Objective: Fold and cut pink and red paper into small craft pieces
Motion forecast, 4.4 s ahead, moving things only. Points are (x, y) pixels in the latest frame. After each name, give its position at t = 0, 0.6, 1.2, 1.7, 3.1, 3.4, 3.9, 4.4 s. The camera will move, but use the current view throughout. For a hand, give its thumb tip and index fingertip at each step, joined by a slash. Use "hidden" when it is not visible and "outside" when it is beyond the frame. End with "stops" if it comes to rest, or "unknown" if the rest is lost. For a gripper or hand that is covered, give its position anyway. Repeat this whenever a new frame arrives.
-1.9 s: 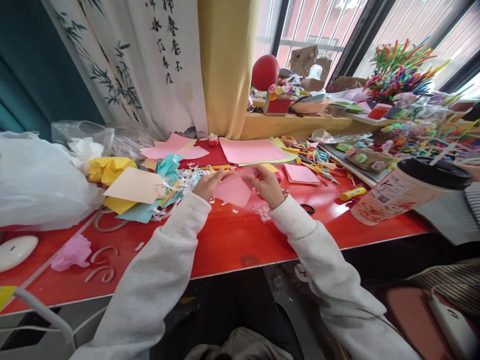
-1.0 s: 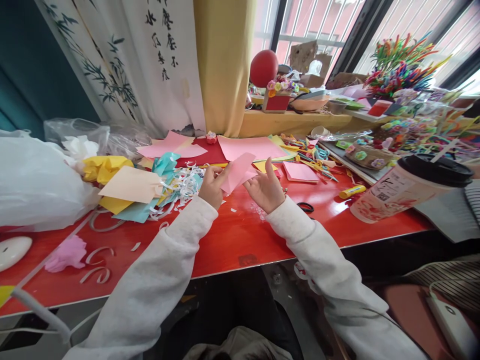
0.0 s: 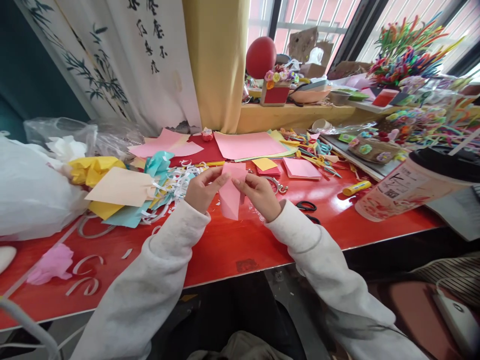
small pink paper square: (232, 189) (232, 194) (234, 198) (235, 199) (241, 185) (240, 186) (233, 197) (233, 198)
left hand: (231, 175)/(230, 170) (232, 176)/(225, 183) (234, 178)/(219, 189) (234, 178)/(224, 187) (241, 190)/(234, 197) (242, 194)/(230, 201) (230, 180)/(222, 186) (233, 183)/(220, 187)
right hand: (233, 181)/(237, 190) (237, 178)/(244, 191) (239, 177)/(246, 189) (239, 177)/(247, 191) (240, 176)/(249, 187) (240, 176)/(251, 187) (234, 182)/(241, 188) (234, 184)/(240, 187)

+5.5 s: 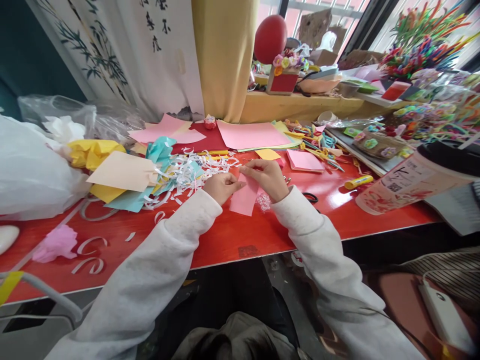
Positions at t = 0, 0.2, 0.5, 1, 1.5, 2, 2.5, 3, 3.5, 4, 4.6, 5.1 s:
small pink paper square: (245, 193) (250, 186) (258, 179) (243, 185) (246, 173) (239, 180) (236, 176) (239, 183) (243, 191) (243, 193) (242, 200) (242, 200)
left hand: (245, 183)/(236, 189) (247, 184)/(239, 189) (254, 204)/(246, 208) (240, 178)/(234, 185) (241, 180)/(237, 185) (243, 180)/(235, 161) (226, 170)/(227, 155) (230, 171)/(230, 158) (233, 178)/(241, 169) (243, 177)/(247, 172) (244, 184)/(240, 184) (244, 186)/(237, 186)
right hand: (240, 168)/(241, 173) (249, 160)/(250, 167) (264, 151)/(262, 157) (246, 160)/(249, 172) (254, 156)/(257, 165) (243, 163)/(251, 173) (251, 157)/(259, 165) (249, 168)/(245, 166) (248, 168)/(246, 173) (247, 168)/(247, 174) (244, 177)/(243, 181) (241, 176)/(246, 183)

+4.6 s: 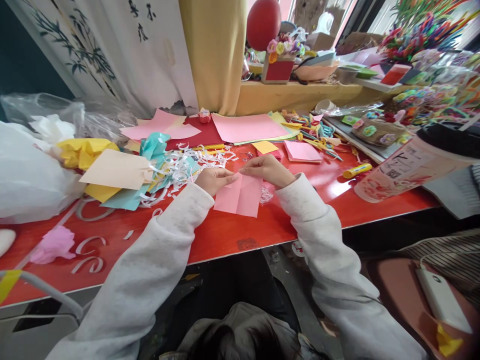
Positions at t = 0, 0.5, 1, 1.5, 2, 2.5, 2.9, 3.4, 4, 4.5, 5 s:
small pink paper square: (239, 194) (240, 193) (239, 194) (244, 193) (239, 193) (235, 184) stops
left hand: (241, 177)/(237, 177) (241, 179)/(234, 180) (240, 179)/(234, 180) (240, 186)/(233, 192) (240, 183)/(236, 184) (234, 166)/(232, 171) (232, 164)/(231, 167) (233, 168)/(233, 169) (233, 174)/(234, 167) (231, 174)/(231, 171) (232, 176)/(229, 175)
right hand: (240, 170)/(240, 174) (237, 169)/(243, 176) (238, 171)/(240, 176) (239, 171)/(241, 174) (237, 170)/(236, 169) (240, 164)/(240, 162) (243, 155)/(231, 164) (232, 179)/(229, 179) (232, 175)/(233, 173) (233, 174)/(244, 181) (233, 176)/(250, 180)

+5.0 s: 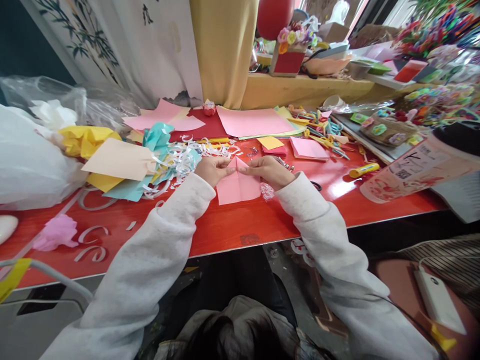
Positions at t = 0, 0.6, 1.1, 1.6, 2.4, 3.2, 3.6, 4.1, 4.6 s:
small pink paper square: (239, 182) (238, 183) (239, 183) (239, 184) (240, 189) (238, 195) (234, 192) stops
left hand: (237, 170)/(234, 169) (238, 170)/(236, 166) (238, 172)/(237, 165) (240, 171)/(237, 167) (235, 156)/(233, 165) (239, 170)/(235, 172) (237, 167)/(232, 170) (235, 165)/(231, 168) (234, 163)/(229, 166)
right hand: (238, 170)/(255, 175) (238, 169)/(246, 176) (239, 172)/(252, 176) (238, 173)/(251, 177) (237, 180)/(252, 181) (235, 175)/(254, 180) (235, 177)/(251, 183) (236, 177)/(251, 178) (241, 182)/(251, 182)

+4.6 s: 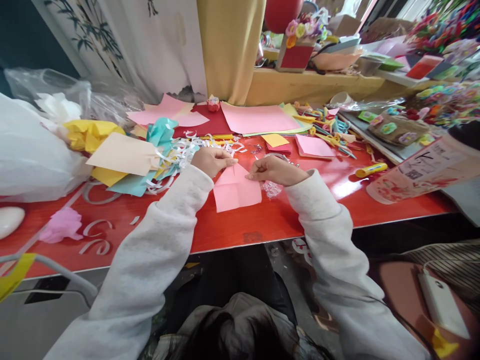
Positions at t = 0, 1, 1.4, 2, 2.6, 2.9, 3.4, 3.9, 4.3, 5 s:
small pink paper square: (236, 188) (240, 174) (239, 172) (238, 174) (238, 177) (240, 179) (241, 177) (243, 181) (246, 177) (246, 178)
left hand: (238, 160)/(233, 162) (243, 162)/(239, 158) (238, 155)/(238, 144) (235, 157)/(239, 152) (244, 164)/(241, 158) (245, 168)/(243, 163) (245, 162)/(242, 160) (243, 166)/(242, 157) (247, 163)/(249, 150) (251, 164)/(250, 155)
right hand: (245, 179)/(256, 179) (248, 165)/(246, 159) (246, 163)/(249, 161) (251, 157)/(248, 152) (248, 156)/(245, 156) (249, 154)/(251, 159) (249, 156)/(249, 159) (249, 159)/(249, 159) (256, 154)/(252, 150) (255, 154)/(250, 151)

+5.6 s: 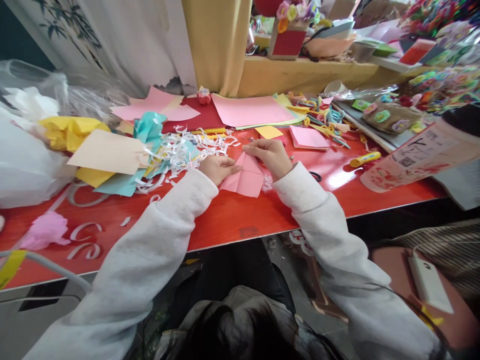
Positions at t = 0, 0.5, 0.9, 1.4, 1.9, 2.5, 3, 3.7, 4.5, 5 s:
left hand: (246, 167)/(240, 165) (245, 168)/(238, 168) (245, 169)/(236, 170) (245, 172)/(237, 173) (247, 171)/(240, 177) (247, 168)/(242, 170) (246, 168)/(239, 169) (240, 159)/(236, 161) (242, 160)/(231, 169) (237, 158)/(229, 169)
right hand: (243, 147)/(245, 153) (240, 149)/(247, 158) (239, 150)/(247, 158) (243, 149)/(254, 157) (246, 146)/(258, 155) (240, 151)/(254, 159) (241, 153)/(259, 160) (236, 165)/(250, 170) (236, 169)/(258, 166) (240, 160)/(254, 164)

